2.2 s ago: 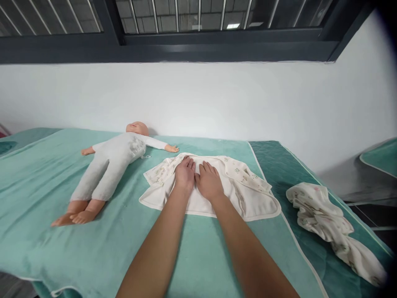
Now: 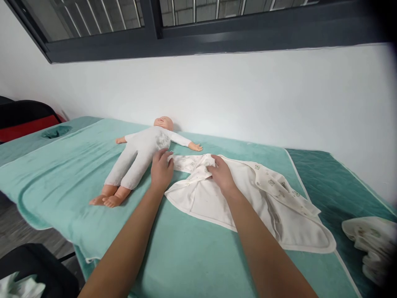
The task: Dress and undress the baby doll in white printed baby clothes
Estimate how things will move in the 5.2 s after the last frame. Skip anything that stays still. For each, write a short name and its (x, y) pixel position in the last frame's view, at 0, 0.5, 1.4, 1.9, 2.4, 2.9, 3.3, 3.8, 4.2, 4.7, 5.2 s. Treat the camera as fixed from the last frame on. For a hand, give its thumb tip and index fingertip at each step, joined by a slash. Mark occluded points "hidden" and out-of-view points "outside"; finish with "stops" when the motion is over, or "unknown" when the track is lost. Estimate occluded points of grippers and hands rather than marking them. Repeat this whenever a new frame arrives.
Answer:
left hand: (173, 161)/(176, 154) (185, 166)/(183, 170) (181, 173)/(183, 175) (188, 204)/(194, 197) (210, 220)/(219, 204) (207, 220)/(220, 212) (192, 201)/(196, 201) (183, 202)/(183, 193) (194, 201)/(196, 199) (198, 202)/(202, 200) (198, 204)/(202, 200)
right hand: (210, 167)/(210, 156) (212, 168)/(212, 155) (215, 168)/(213, 156) (218, 167)/(214, 155) (225, 165)/(222, 157) (223, 164)/(223, 162) (217, 160)/(216, 154) (198, 173)/(195, 162) (195, 172)/(198, 160) (200, 169)/(203, 158) (197, 180)/(201, 169)

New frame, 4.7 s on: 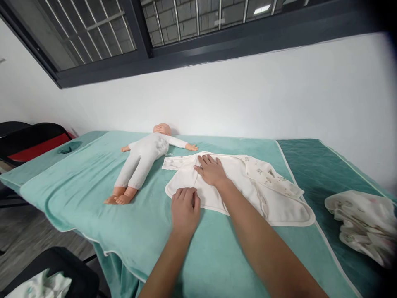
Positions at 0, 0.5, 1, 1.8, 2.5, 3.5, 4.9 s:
white printed baby shirt: (231, 184) (229, 183) (225, 182) (219, 181) stops
left hand: (194, 194)/(198, 192) (194, 195)/(197, 192) (201, 199)/(205, 194) (254, 169)/(253, 165) (255, 169)/(250, 156) (257, 175)/(259, 166) (247, 166)/(246, 155)
right hand: (196, 166)/(199, 157) (192, 176)/(196, 167) (276, 169)/(281, 171) (297, 169)/(308, 167) (301, 170)/(304, 162) (260, 172)/(253, 165) (255, 171)/(260, 158)

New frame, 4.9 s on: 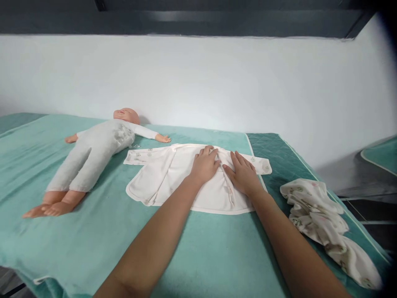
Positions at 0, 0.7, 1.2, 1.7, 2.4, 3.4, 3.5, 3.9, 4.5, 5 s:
baby doll: (102, 141) (102, 141) (95, 140) (146, 144) (196, 163) (204, 170) stops
white printed baby shirt: (192, 176) (190, 183) (190, 183) (190, 183) (190, 183) (171, 186) (173, 184) (171, 182) (170, 180) (169, 179)
left hand: (219, 162)/(219, 151) (80, 157)/(82, 147) (78, 144)/(96, 152) (127, 152)/(140, 151) (180, 170)/(183, 164) (170, 163)/(166, 160) (170, 160)/(165, 160) (156, 159)/(156, 158) (150, 152)/(150, 157) (154, 154)/(154, 152)
right hand: (226, 167)/(231, 154) (159, 148)/(167, 137) unknown

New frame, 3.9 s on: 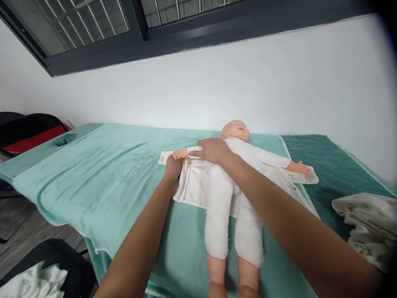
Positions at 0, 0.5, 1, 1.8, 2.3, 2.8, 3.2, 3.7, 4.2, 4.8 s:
baby doll: (234, 171) (237, 172) (234, 171) (234, 166) (223, 163) (221, 163) (219, 168) (222, 171) (215, 165) (215, 169)
white printed baby shirt: (197, 180) (197, 178) (196, 177) (195, 175) (254, 194) (206, 160) (207, 163) (238, 183) (246, 190) (240, 182)
left hand: (186, 157)/(185, 157) (180, 151)/(180, 155) (184, 153)/(184, 152) (189, 158)/(187, 160) (214, 138)/(209, 143) (265, 174)/(262, 169) (215, 193)/(215, 200) (238, 140)/(241, 134) (255, 164)/(266, 157) (252, 153)/(260, 148)
right hand: (189, 151)/(201, 150) (197, 155)/(206, 152) (193, 152)/(202, 149) (262, 149)/(261, 151) (249, 152)/(247, 146) (241, 160)/(238, 149) (241, 156)/(238, 149) (240, 154)/(237, 149) (241, 163)/(231, 158) (266, 167)/(277, 168)

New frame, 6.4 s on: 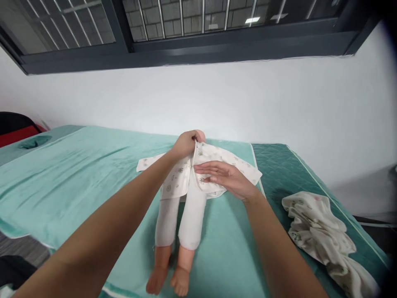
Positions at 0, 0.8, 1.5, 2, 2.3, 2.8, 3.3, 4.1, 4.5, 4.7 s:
white printed baby shirt: (197, 168) (187, 169) (188, 172) (182, 172) (182, 172) (186, 175) (184, 176) (188, 172) (188, 168) (188, 167)
left hand: (198, 144)/(201, 143) (163, 204)/(169, 197) (159, 201)/(162, 203) (161, 197)/(162, 200) (161, 197)/(163, 199) (161, 196)/(160, 201) (161, 195)/(160, 200) (158, 197)/(159, 186) (160, 182)/(163, 187) (149, 179)/(154, 185)
right hand: (212, 176)/(203, 166) (213, 193)/(217, 181) (217, 201)/(219, 189) (205, 183)/(199, 177) (183, 201)/(183, 204) (188, 150)/(189, 153) (183, 152)/(185, 145) (210, 219)/(211, 195) (209, 218)/(209, 199) (203, 209)/(203, 195)

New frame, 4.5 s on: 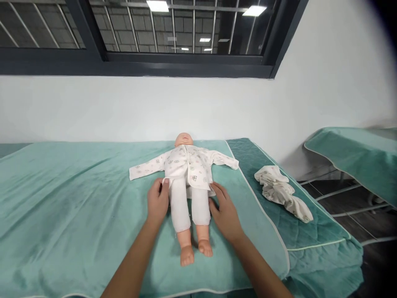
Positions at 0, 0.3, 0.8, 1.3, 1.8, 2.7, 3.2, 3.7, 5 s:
baby doll: (187, 175) (187, 175) (187, 175) (187, 174) (188, 171) (193, 164) stops
white printed baby shirt: (187, 165) (187, 163) (187, 161) (187, 161) (187, 158) (192, 153) stops
left hand: (166, 180)/(168, 185) (155, 180)/(159, 186) (164, 180)/(165, 182) (165, 175)/(166, 176) (173, 164)/(175, 165) (171, 159)/(172, 159) (157, 163)/(152, 161) (153, 164)/(147, 167) (151, 164)/(134, 159)
right hand: (213, 199)/(210, 184) (208, 192)/(206, 181) (210, 173)/(209, 177) (210, 171)/(209, 171) (204, 159)/(204, 160) (212, 161)/(213, 170) (233, 158)/(236, 157) (239, 155)/(240, 152) (221, 158)/(223, 149)

